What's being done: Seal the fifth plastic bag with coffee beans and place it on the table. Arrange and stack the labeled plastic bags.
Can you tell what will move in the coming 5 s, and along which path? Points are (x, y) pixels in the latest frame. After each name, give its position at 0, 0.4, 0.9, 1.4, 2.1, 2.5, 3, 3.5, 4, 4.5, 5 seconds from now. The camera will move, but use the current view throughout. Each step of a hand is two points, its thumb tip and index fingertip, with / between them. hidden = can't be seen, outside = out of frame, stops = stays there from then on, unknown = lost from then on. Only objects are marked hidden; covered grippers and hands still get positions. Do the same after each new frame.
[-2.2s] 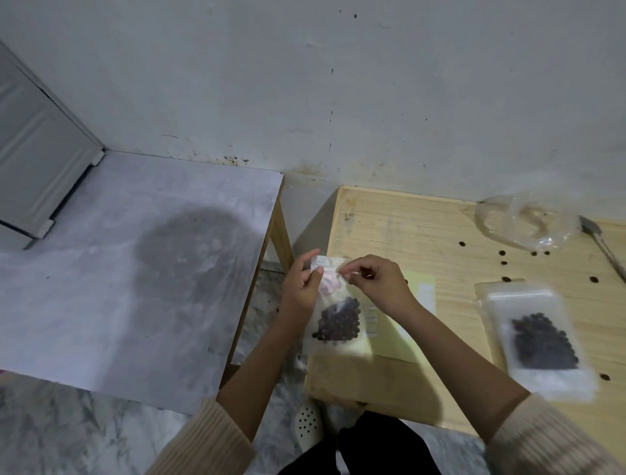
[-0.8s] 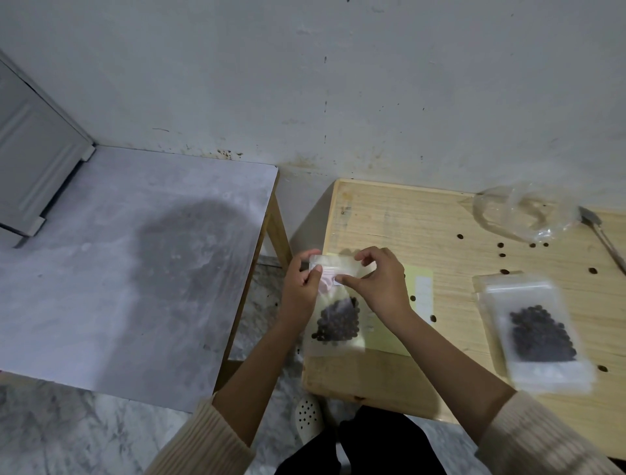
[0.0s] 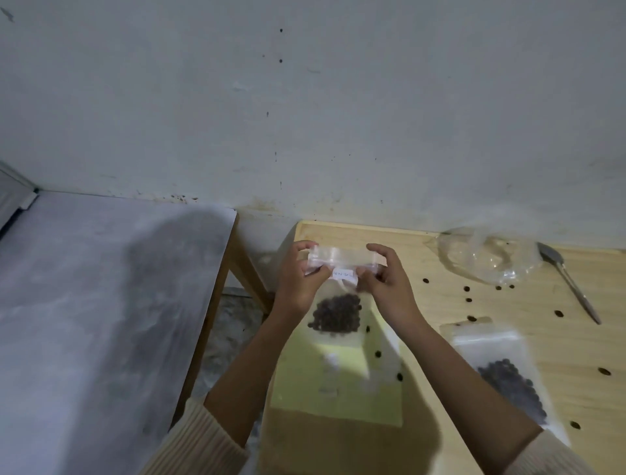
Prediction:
frosted zip bag of coffee beans: (339, 299) (353, 260) (354, 265) (350, 260) stops
frosted zip bag of coffee beans: (507, 382) (507, 382) (507, 382) (507, 382) (476, 380) (437, 343) (256, 345) (255, 347) (300, 339) (306, 340) (323, 323)
small white label: (343, 274) (353, 237) stops
small white label: (332, 360) (332, 360) (332, 360) (332, 360) (332, 360) (332, 360) (326, 328) (323, 311) (302, 302) (300, 306) (315, 291)
left hand: (331, 265)/(317, 245) (342, 244)/(326, 223) (349, 254)/(334, 233) (479, 345)/(461, 315) (469, 353)/(461, 331) (438, 326)/(441, 300) (235, 326)/(229, 302) (238, 330)/(234, 305) (284, 321)/(285, 292) (291, 323)/(291, 290) (308, 290)/(303, 271)
right hand: (360, 269)/(366, 247) (375, 235)/(385, 227) (370, 257)/(376, 238) (529, 361)/(541, 339) (517, 374)/(529, 356) (475, 324)/(487, 297) (331, 332)/(323, 321) (325, 313)/(321, 315) (297, 303)/(301, 294) (299, 303)/(303, 303) (312, 289)/(342, 273)

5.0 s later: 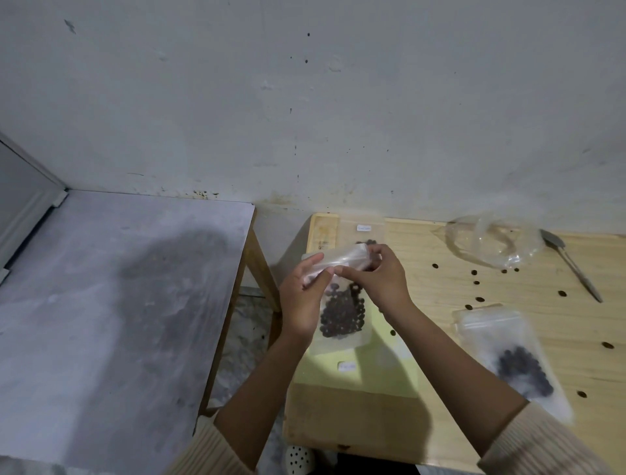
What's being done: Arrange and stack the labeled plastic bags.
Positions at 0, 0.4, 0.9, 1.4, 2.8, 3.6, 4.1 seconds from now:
frosted zip bag of coffee beans: (342, 300) (367, 266) (367, 245) stops
frosted zip bag of coffee beans: (517, 365) (517, 365) (517, 365) (517, 365) (266, 327) (309, 323) (325, 319)
small white label: (335, 269) (364, 237) (366, 220) stops
small white label: (346, 338) (346, 338) (346, 338) hidden (343, 333) (321, 285) (326, 289)
left hand: (329, 268)/(323, 252) (351, 237)/(352, 225) (360, 229)/(348, 216) (447, 296)/(438, 283) (250, 314)/(247, 297) (296, 311)/(299, 286) (320, 308)/(322, 281)
right hand: (333, 267)/(360, 253) (382, 241)/(393, 225) (388, 237)/(388, 229) (506, 296)/(504, 283) (347, 340)/(337, 329) (320, 286)/(318, 282) (327, 289)/(333, 284)

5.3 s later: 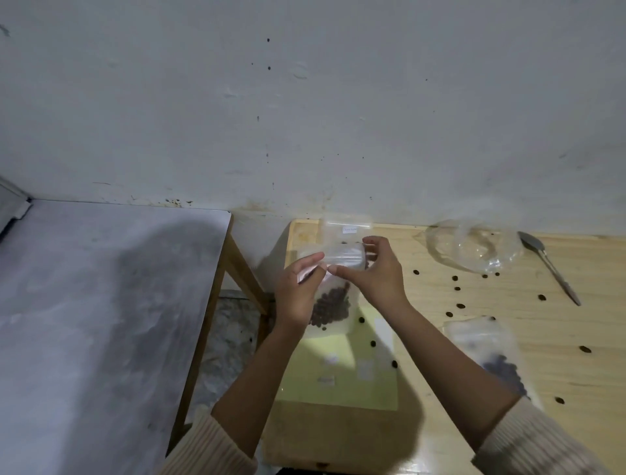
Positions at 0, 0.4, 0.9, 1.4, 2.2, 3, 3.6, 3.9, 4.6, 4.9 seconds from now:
frosted zip bag of coffee beans: (330, 293) (350, 263) (349, 254) stops
frosted zip bag of coffee beans: (496, 367) (496, 367) (496, 367) (496, 367) (478, 368) (258, 352) (258, 348) (292, 333) (325, 327) (325, 325)
small white label: (331, 266) (349, 242) (349, 230) stops
small white label: (331, 359) (331, 359) (331, 359) (331, 359) (331, 359) (327, 358) (318, 331) (306, 297) (329, 297) (331, 294)
left hand: (323, 264)/(323, 250) (339, 235)/(340, 225) (337, 224)/(331, 214) (383, 247)/(379, 237) (472, 347)/(458, 313) (242, 327)/(240, 308) (244, 325)/(244, 301) (285, 312)/(280, 284) (321, 302)/(318, 277) (327, 300)/(324, 280)
right hand: (329, 268)/(357, 243) (356, 240)/(359, 231) (371, 241)/(369, 232) (424, 262)/(423, 247) (513, 361)/(518, 345) (330, 372)/(320, 357) (321, 328)/(318, 336) (309, 298)/(302, 294) (333, 302)/(338, 296) (337, 301)/(341, 293)

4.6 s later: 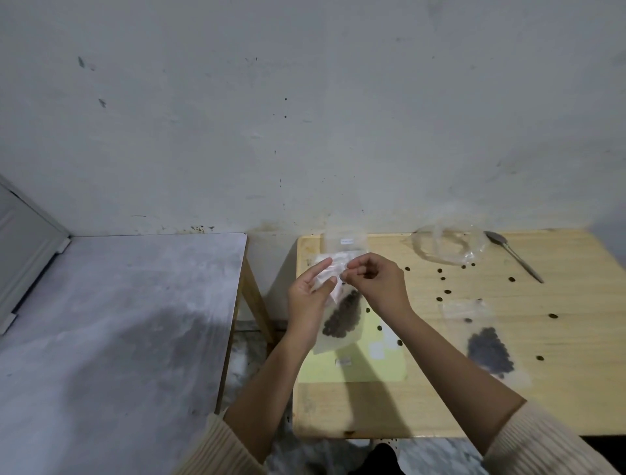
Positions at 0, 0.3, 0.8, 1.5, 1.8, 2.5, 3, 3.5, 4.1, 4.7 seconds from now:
frosted zip bag of coffee beans: (339, 303) (340, 301) (342, 281) (366, 262) (359, 258) (358, 262) (375, 274) stops
frosted zip bag of coffee beans: (485, 346) (485, 346) (485, 346) (485, 346) (485, 346) (485, 346) (485, 346) (486, 347) (339, 305) (284, 340)
small white label: (340, 277) (341, 276) (340, 262) (361, 245) (353, 241) (350, 243) (381, 254) stops
left hand: (336, 277)/(332, 258) (341, 275)/(337, 258) (341, 260)/(335, 243) (355, 237)/(351, 223) (347, 231)/(338, 226) (350, 242)/(338, 235) (463, 330)/(447, 311) (474, 336)/(461, 321) (331, 298)/(324, 287) (279, 340)/(265, 316)
right hand: (345, 277)/(349, 270) (348, 276)/(350, 269) (343, 258)/(367, 243) (384, 238)/(387, 219) (375, 239)/(374, 233) (379, 257)/(381, 242) (495, 345)/(506, 328) (491, 349)/(504, 334) (380, 312)/(374, 305) (340, 363)/(339, 365)

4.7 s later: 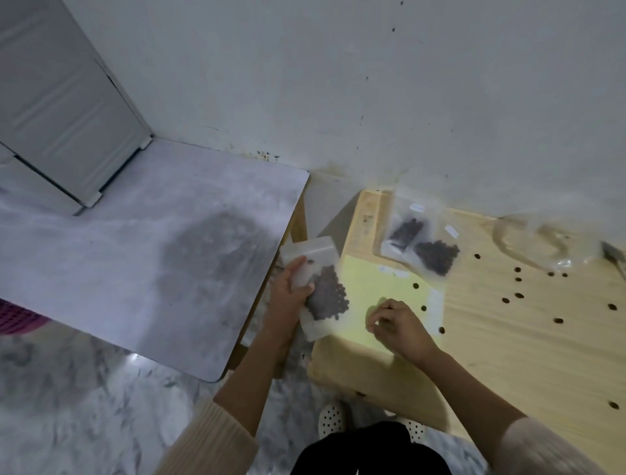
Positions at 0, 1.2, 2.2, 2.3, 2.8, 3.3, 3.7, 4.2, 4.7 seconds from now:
frosted zip bag of coffee beans: (321, 288) (417, 244) (412, 244) (411, 243) (417, 239) (435, 241) (438, 248) (428, 251) (415, 236)
small white label: (375, 323) (422, 209) (414, 208) (413, 207) (418, 208) (441, 213) (447, 225) (439, 229) (421, 214)
left hand: (316, 286)/(309, 259) (418, 211)/(420, 193) (411, 205)/(415, 191) (410, 205)/(413, 191) (415, 205)/(417, 192) (428, 203)/(431, 194) (441, 216)/(443, 205) (426, 225)/(405, 199) (413, 219)/(401, 191)
right hand: (371, 329)/(369, 330) (425, 207)/(433, 204) (417, 208)/(426, 204) (416, 207)/(426, 205) (420, 204)/(456, 188) (458, 228)/(480, 214) (450, 251)/(463, 237) (436, 250)/(459, 237) (422, 226)/(444, 213)

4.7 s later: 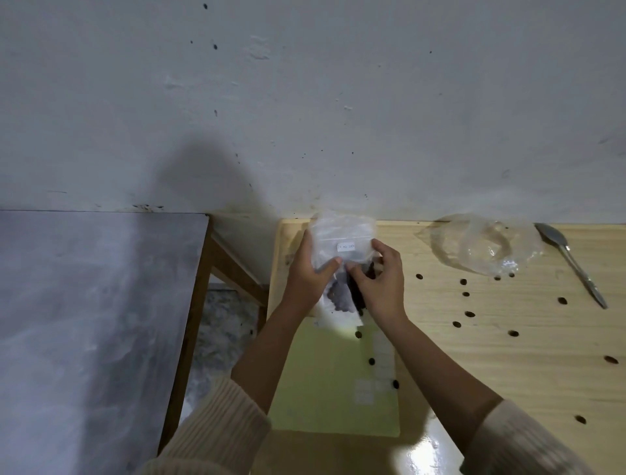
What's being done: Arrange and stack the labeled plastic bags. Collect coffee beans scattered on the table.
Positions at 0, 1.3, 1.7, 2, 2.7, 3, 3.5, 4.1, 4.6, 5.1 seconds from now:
frosted zip bag of coffee beans: (344, 277) (335, 258) stops
small white label: (346, 247) (333, 229) stops
dark coffee bean: (358, 335) (358, 335) (358, 335) (358, 335) (357, 337) (376, 343) hidden hidden hidden hidden
left hand: (338, 257)/(318, 223) (324, 258)/(307, 228) (324, 257)/(307, 231) (315, 300)/(299, 284) (328, 386)/(312, 357) (328, 387)/(315, 353) (329, 388)/(318, 348) (329, 386)/(318, 348) (342, 379)/(330, 345) (345, 381)/(334, 343)
right hand: (350, 263)/(372, 238) (343, 279)/(368, 247) (349, 280)/(366, 253) (376, 315)/(375, 299) (363, 340)/(355, 335) (386, 343)/(371, 340) (366, 369)/(366, 351) (379, 360)/(384, 371) (428, 384)/(415, 394) (385, 379)/(400, 386)

